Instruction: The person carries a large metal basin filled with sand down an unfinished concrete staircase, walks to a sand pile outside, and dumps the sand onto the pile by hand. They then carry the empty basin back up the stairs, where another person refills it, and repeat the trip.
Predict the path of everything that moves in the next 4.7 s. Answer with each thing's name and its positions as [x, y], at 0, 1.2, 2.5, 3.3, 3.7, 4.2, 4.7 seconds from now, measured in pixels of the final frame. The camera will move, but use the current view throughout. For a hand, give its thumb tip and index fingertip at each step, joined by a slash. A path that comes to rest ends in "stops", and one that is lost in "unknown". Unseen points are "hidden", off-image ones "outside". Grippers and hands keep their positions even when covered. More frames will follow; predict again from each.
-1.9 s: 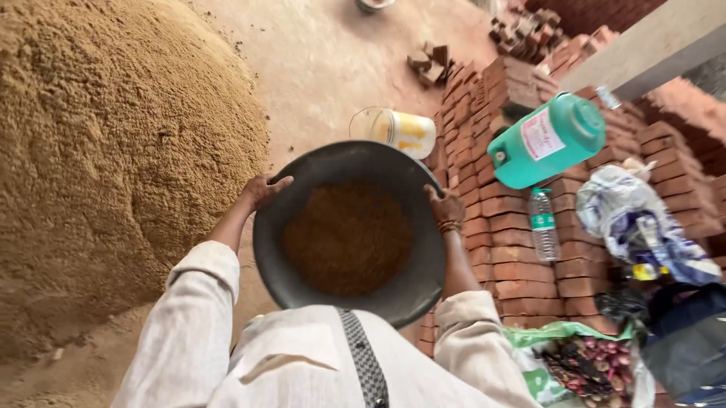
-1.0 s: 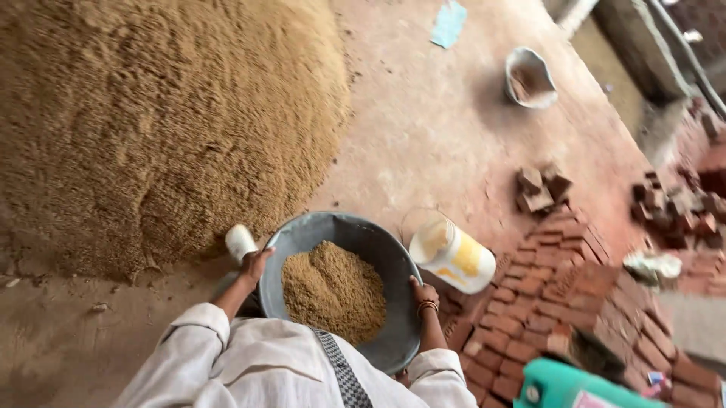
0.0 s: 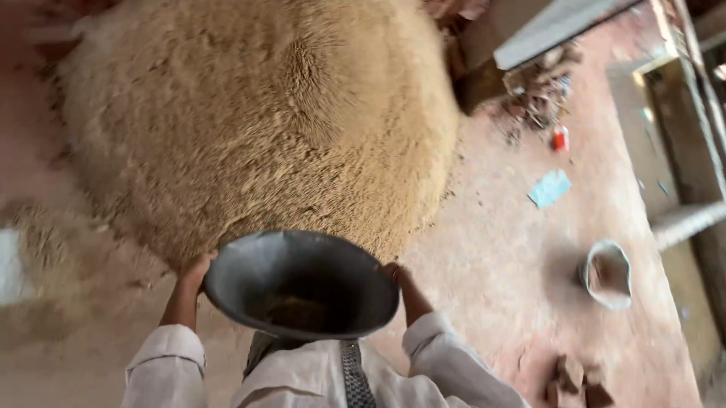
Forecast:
large dark gray basin: [301, 286] [306, 324] outside outside outside outside outside
left hand: [224, 237]/[229, 248] [185, 365]/[200, 370] outside outside outside outside outside
right hand: [372, 264]/[381, 275] [367, 263]/[368, 262] outside outside outside outside outside

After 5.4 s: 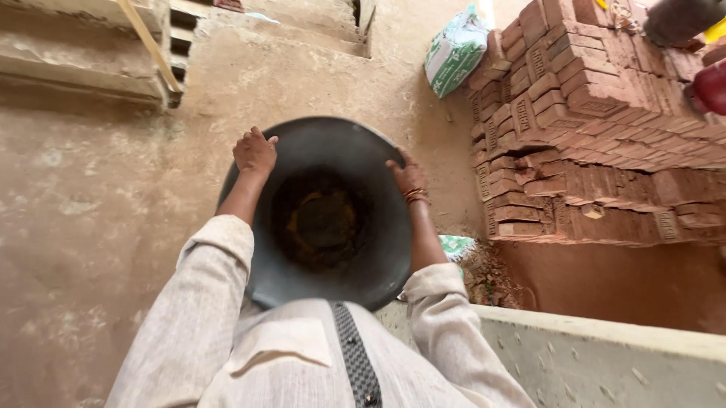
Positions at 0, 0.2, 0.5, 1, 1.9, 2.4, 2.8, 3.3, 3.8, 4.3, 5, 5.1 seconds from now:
large dark gray basin: [319, 215] [345, 179] [357, 147] [351, 108] [359, 37] outside outside outside outside outside outside outside
left hand: [278, 140]/[255, 134] [290, 109]/[272, 107] [321, 74]/[307, 73] [309, 43]/[297, 42] outside outside outside outside outside outside outside outside
right hand: [385, 164]/[398, 148] [410, 136]/[425, 123] [423, 116]/[441, 108] [411, 73]/[424, 64] [410, 12]/[419, 9] outside outside outside outside outside outside outside

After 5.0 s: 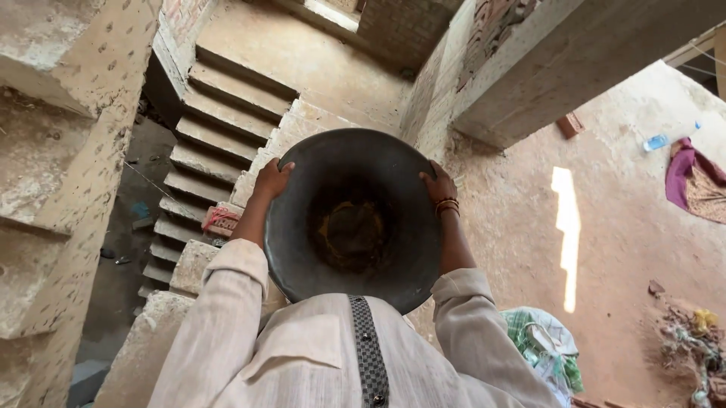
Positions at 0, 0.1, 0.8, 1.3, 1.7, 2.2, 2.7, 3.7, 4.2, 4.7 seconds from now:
large dark gray basin: [353, 222] [352, 219] [361, 180] [381, 164] [378, 131] [365, 98] [364, 88] [380, 63] [375, 50] [377, 50]
left hand: [293, 162]/[276, 157] [294, 157]/[278, 153] [321, 116]/[306, 111] [363, 94]/[352, 92] [359, 69]/[350, 70] [335, 47]/[324, 48] [340, 37]/[329, 36] [360, 18]/[351, 18] [348, 14]/[341, 19] [357, 16]/[348, 17]
right hand: [419, 171]/[431, 157] [419, 170]/[432, 157] [425, 150]/[437, 141] [443, 152]/[455, 151] [437, 120]/[448, 120] [418, 76]/[429, 73] [413, 69]/[422, 65] [425, 50]/[435, 47] [415, 26]/[422, 21] [415, 37]/[422, 33]

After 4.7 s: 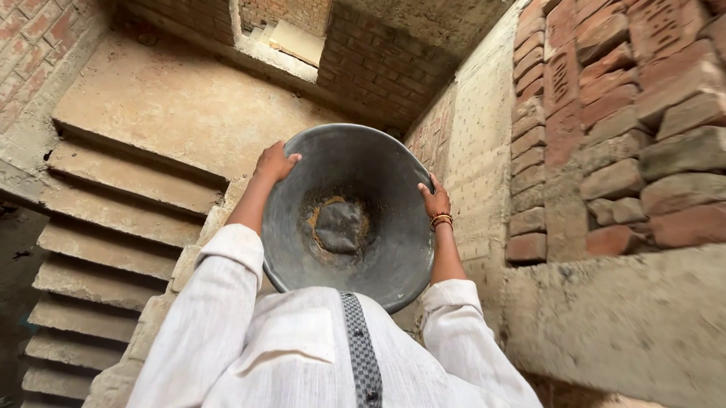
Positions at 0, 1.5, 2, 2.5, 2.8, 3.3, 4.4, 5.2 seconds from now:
large dark gray basin: [346, 218] [350, 141] [353, 139] [363, 132] [371, 128] [368, 115] [328, 83] [284, 48]
left hand: [300, 161]/[285, 158] [309, 100]/[298, 96] [318, 95]/[307, 90] [338, 85]/[329, 82] [353, 77]/[345, 73] [343, 70]/[335, 67] [288, 59]/[273, 58] [237, 27]/[221, 30]
right hand: [418, 186]/[431, 175] [405, 103]/[414, 95] [405, 110]/[414, 103] [412, 109]/[421, 102] [420, 116]/[429, 111] [416, 96]/[424, 92] [358, 46]/[362, 38] [301, 3]/outside

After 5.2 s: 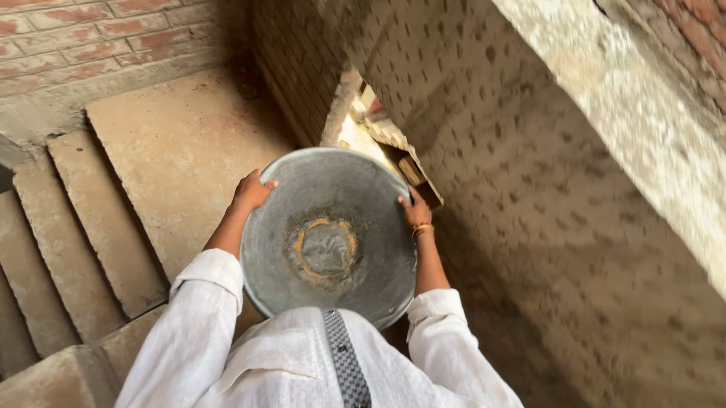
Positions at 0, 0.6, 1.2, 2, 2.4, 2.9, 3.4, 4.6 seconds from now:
large dark gray basin: [328, 240] [302, 215] [283, 160] [252, 140] [247, 149] [248, 162] [183, 154] [196, 163]
left hand: [277, 181]/[258, 170] [235, 161]/[213, 155] [196, 109]/[175, 105] [166, 123]/[162, 130] [159, 111]/[160, 123] [162, 120]/[166, 128] [151, 109]/[150, 117] [135, 144]/[123, 148]
right hand: [399, 197]/[410, 185] [356, 154]/[363, 143] [315, 80]/[323, 66] [275, 56]/[282, 47] [269, 70]/[275, 64] [282, 100]/[286, 103] [256, 142]/[256, 145] [226, 134]/[231, 145]

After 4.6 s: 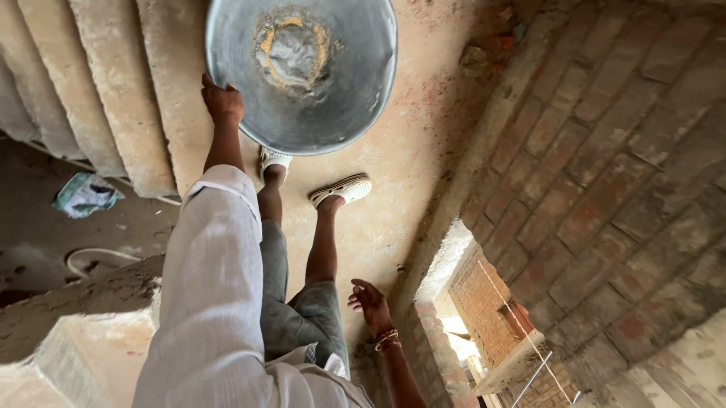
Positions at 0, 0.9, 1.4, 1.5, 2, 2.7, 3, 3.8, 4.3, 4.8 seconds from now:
large dark gray basin: [301, 59] [281, 70] [298, 70] [298, 70] [298, 70] [298, 70] hidden hidden hidden hidden
left hand: [229, 86]/[208, 77] [387, 182]/[367, 135] [569, 372]/[600, 314] [571, 355]/[566, 276] outside outside outside outside outside outside
right hand: [355, 286]/[351, 281] [364, 271]/[357, 273] outside outside outside/[564, 386] outside outside outside outside outside

